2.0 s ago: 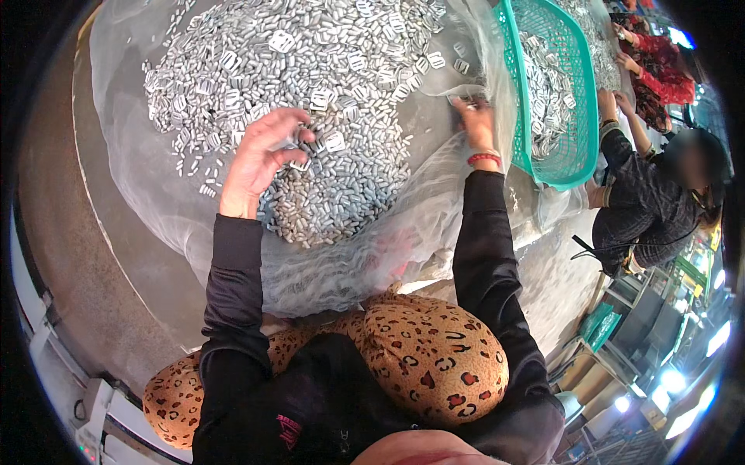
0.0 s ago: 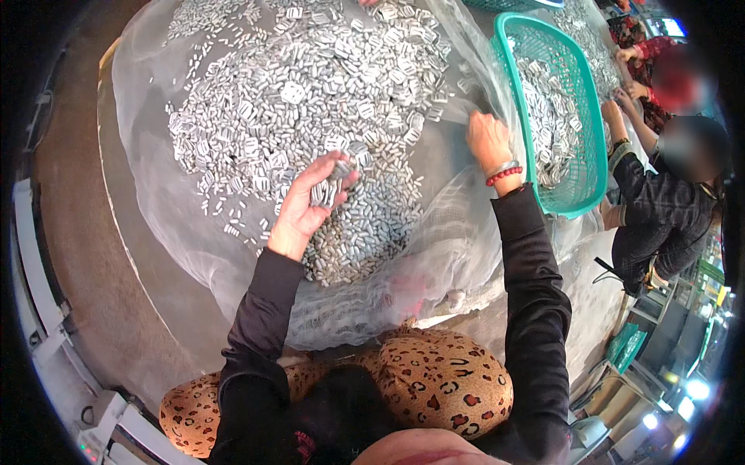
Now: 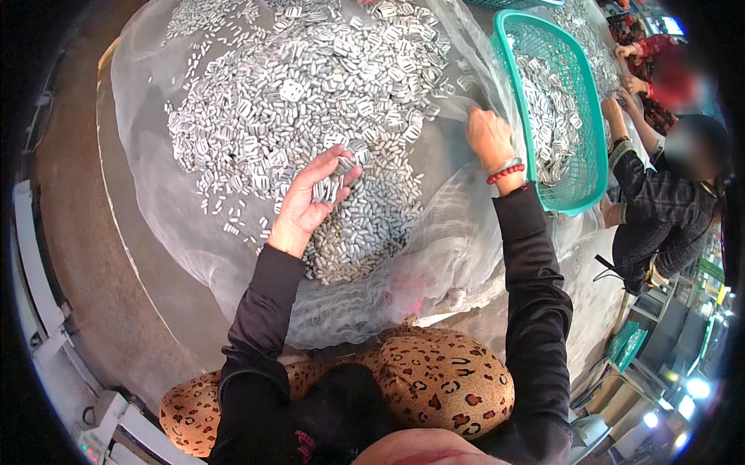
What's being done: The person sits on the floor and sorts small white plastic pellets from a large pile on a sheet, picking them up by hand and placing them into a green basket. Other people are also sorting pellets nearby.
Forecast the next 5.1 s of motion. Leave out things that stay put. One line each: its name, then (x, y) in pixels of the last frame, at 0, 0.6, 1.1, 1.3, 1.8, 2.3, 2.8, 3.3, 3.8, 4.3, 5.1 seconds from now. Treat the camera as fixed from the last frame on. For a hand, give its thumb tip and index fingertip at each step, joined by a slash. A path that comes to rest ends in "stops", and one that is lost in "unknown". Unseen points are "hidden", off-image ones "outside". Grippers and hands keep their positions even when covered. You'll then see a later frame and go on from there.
white mesh sheet: (309, 169) (299, 146) (306, 135) (376, 110) (340, 156) (349, 85) stops
handful of silver buckles: (328, 186) (334, 191) (388, 207) (436, 199) (412, 231) (395, 254) (345, 158) (307, 165) (291, 179) (399, 176) (584, 136)
left hand: (330, 158)/(339, 150) (333, 159)/(343, 165) (417, 182)/(420, 182) (472, 206)/(464, 205) (557, 221)/(543, 215) (418, 246)/(415, 203) (343, 169)/(340, 153) (312, 182)/(307, 156) (313, 182)/(305, 173) (423, 185)/(422, 168) (326, 192)/(316, 174)
right hand: (475, 125)/(475, 124) (484, 69)/(503, 33) (469, 51)/(454, 56) (459, 85)/(465, 74) (617, 158)/(618, 134) (436, 74)/(449, 77) (359, 163)/(368, 144) (367, 161)/(351, 147) (408, 147)/(394, 152) (405, 162)/(379, 146) (573, 137)/(585, 128)

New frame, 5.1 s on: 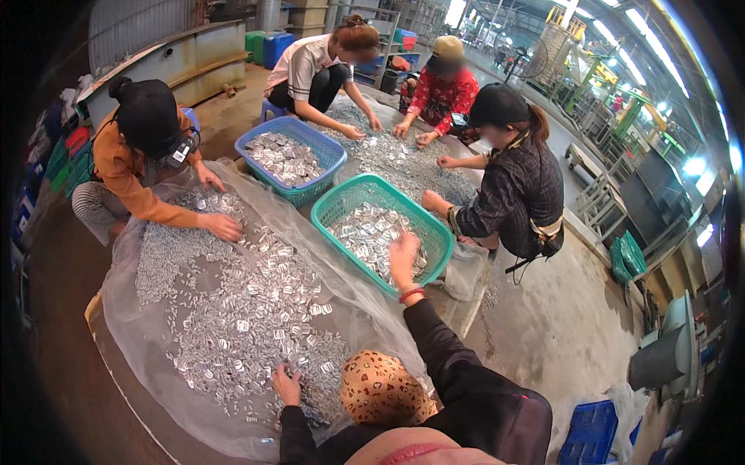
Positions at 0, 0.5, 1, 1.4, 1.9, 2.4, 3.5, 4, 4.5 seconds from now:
handful of silver buckles: hidden hidden (307, 346) (310, 343) (317, 332) hidden (315, 321) hidden hidden
left hand: (299, 376)/(286, 368) (278, 372)/(274, 367) (261, 377)/(259, 370) (299, 376)/(288, 372) (309, 374)/(302, 365) (286, 370)/(282, 366) (293, 336)/(289, 328) (315, 372)/(316, 362) (260, 372)/(264, 374)
right hand: (394, 246)/(397, 233) (292, 379)/(267, 352) (294, 342)/(284, 341) (295, 338)/(296, 341) (309, 343)/(292, 318) (311, 330)/(301, 333) (313, 310)/(308, 310) (390, 242)/(402, 226) (297, 366)/(285, 344)

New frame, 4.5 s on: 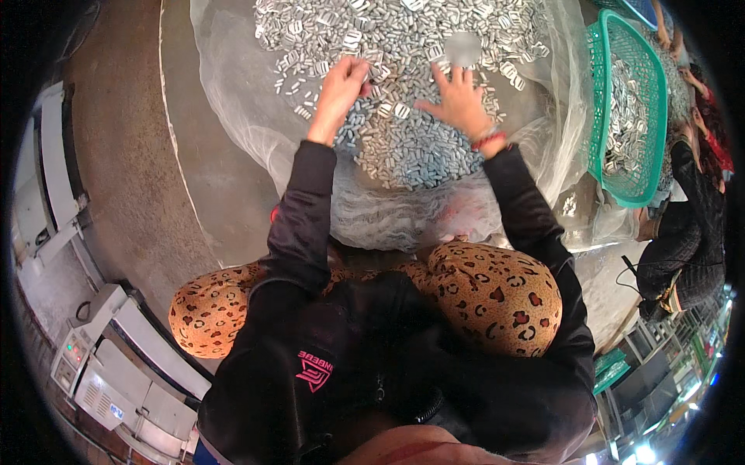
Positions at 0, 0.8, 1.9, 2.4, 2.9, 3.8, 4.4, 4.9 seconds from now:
handful of silver buckles: hidden (408, 73) (429, 94) (370, 102) (366, 85) (357, 98) (381, 94) (504, 116)
handful of silver buckles: hidden (485, 89) (475, 119) (450, 137) (475, 99) (469, 121) (487, 122) hidden
left hand: (382, 63)/(381, 70) (405, 81)/(398, 72) (436, 102)/(432, 97) (385, 105)/(371, 102) (372, 74)/(378, 63) (367, 83)/(361, 83) (389, 102)/(373, 94) (495, 119)/(510, 102)
right hand: (429, 95)/(442, 61) (492, 88)/(483, 83) (467, 119)/(473, 109) (454, 144)/(455, 133) (469, 100)/(471, 88) (462, 127)/(461, 113) (490, 117)/(487, 106) (521, 97)/(506, 83)

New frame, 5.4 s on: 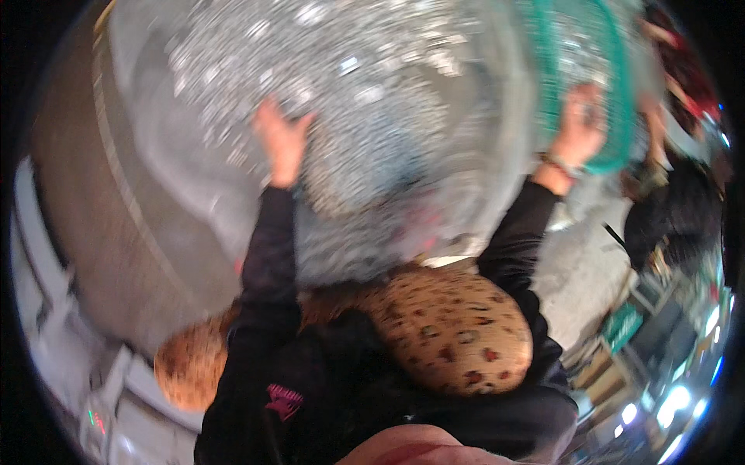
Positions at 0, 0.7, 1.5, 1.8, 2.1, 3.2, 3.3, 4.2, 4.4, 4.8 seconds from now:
handful of silver buckles: hidden (310, 123) (302, 111) (299, 106) (288, 110) (298, 131) (288, 127) (279, 120) (313, 123) (256, 132)
handful of silver buckles: hidden hidden (411, 160) (409, 142) (399, 86) hidden hidden (401, 122) (373, 124) (416, 118)
left hand: (307, 118)/(269, 99) (310, 107)/(313, 95) (332, 103)/(316, 96) (305, 98)/(313, 96) (261, 81)/(276, 103) (315, 131)/(303, 132) (300, 120)/(299, 121) (295, 111)/(299, 100) (330, 126)/(328, 108) (268, 127)/(268, 111)
right hand: (584, 96)/(583, 82) (361, 122)/(361, 106) (392, 162)/(396, 151) (400, 148)/(399, 141) (383, 71)/(373, 66) (356, 53)/(344, 38) (355, 54)/(343, 35) (379, 120)/(379, 114) (371, 128)/(370, 113) (405, 106)/(413, 106)

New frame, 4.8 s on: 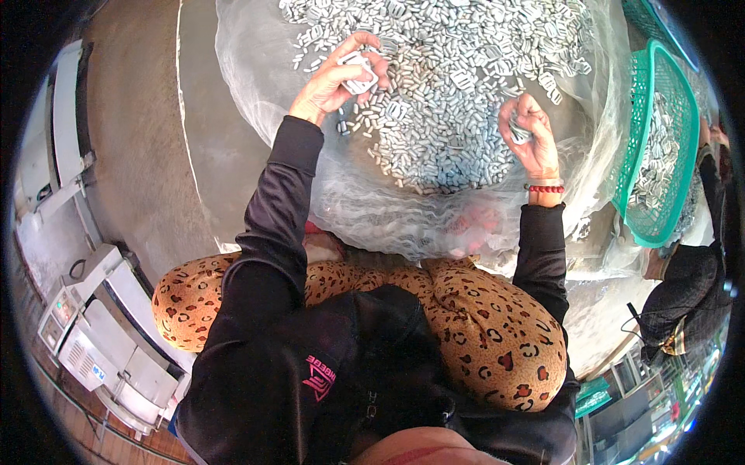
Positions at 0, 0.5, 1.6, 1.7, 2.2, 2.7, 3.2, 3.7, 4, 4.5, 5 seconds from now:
handful of silver buckles: (357, 73) (393, 85) (445, 53) (491, 71) (686, 152) hidden hidden hidden hidden hidden hidden
handful of silver buckles: (519, 128) (502, 118) (516, 109) (505, 112) hidden hidden hidden hidden hidden hidden hidden
handful of silver buckles: hidden hidden hidden hidden hidden hidden hidden (458, 74) (435, 66) (432, 60) (428, 53)
handful of silver buckles: hidden hidden hidden hidden hidden hidden hidden (520, 96) (518, 110) (515, 111) (528, 114)
left hand: (373, 74)/(378, 59) (406, 95)/(402, 86) (451, 45)/(459, 26) (499, 66)/(503, 54) (534, 146)/(549, 142) (327, 10)/(305, 2) (443, 69)/(441, 64) (472, 55)/(478, 62) (450, 47)/(460, 54) (423, 102)/(403, 89) (439, 53)/(445, 51)
right hand: (514, 112)/(520, 116) (473, 122)/(474, 113) (531, 102)/(517, 76) (531, 99)/(508, 70) (694, 161)/(680, 106) (525, 37)/(552, 24) (463, 82)/(488, 61) (516, 90)/(509, 80) (533, 96)/(513, 94) (542, 95)/(520, 92) (513, 109)/(514, 100)

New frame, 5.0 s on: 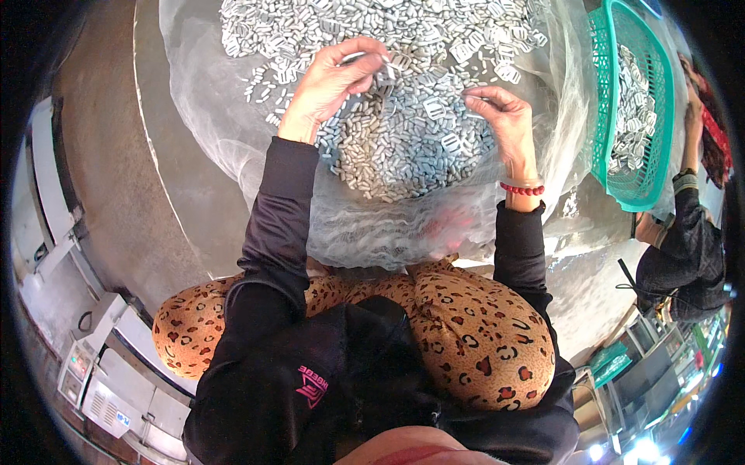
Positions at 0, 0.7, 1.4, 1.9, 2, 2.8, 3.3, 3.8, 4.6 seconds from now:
handful of silver buckles: (367, 64) (424, 92) (404, 106) (350, 63) (366, 57) (370, 72) (396, 65) (548, 80) hidden
handful of silver buckles: (485, 102) (477, 137) (485, 113) (444, 78) (443, 90) (471, 111) (487, 114) hidden hidden
left hand: (377, 61)/(384, 58) (432, 82)/(423, 88) (412, 119)/(413, 108) (365, 41)/(370, 35) (393, 45)/(398, 40) (376, 44)/(391, 44) (401, 78)/(399, 64) (406, 53)/(406, 31) (367, 87)/(372, 85)
right hand: (469, 101)/(468, 92) (467, 141)/(473, 141) (473, 115)/(476, 112) (426, 84)/(441, 76) (427, 92)/(441, 83) (471, 94)/(458, 67) (494, 104)/(474, 63) (520, 80)/(533, 55) (428, 102)/(432, 90)

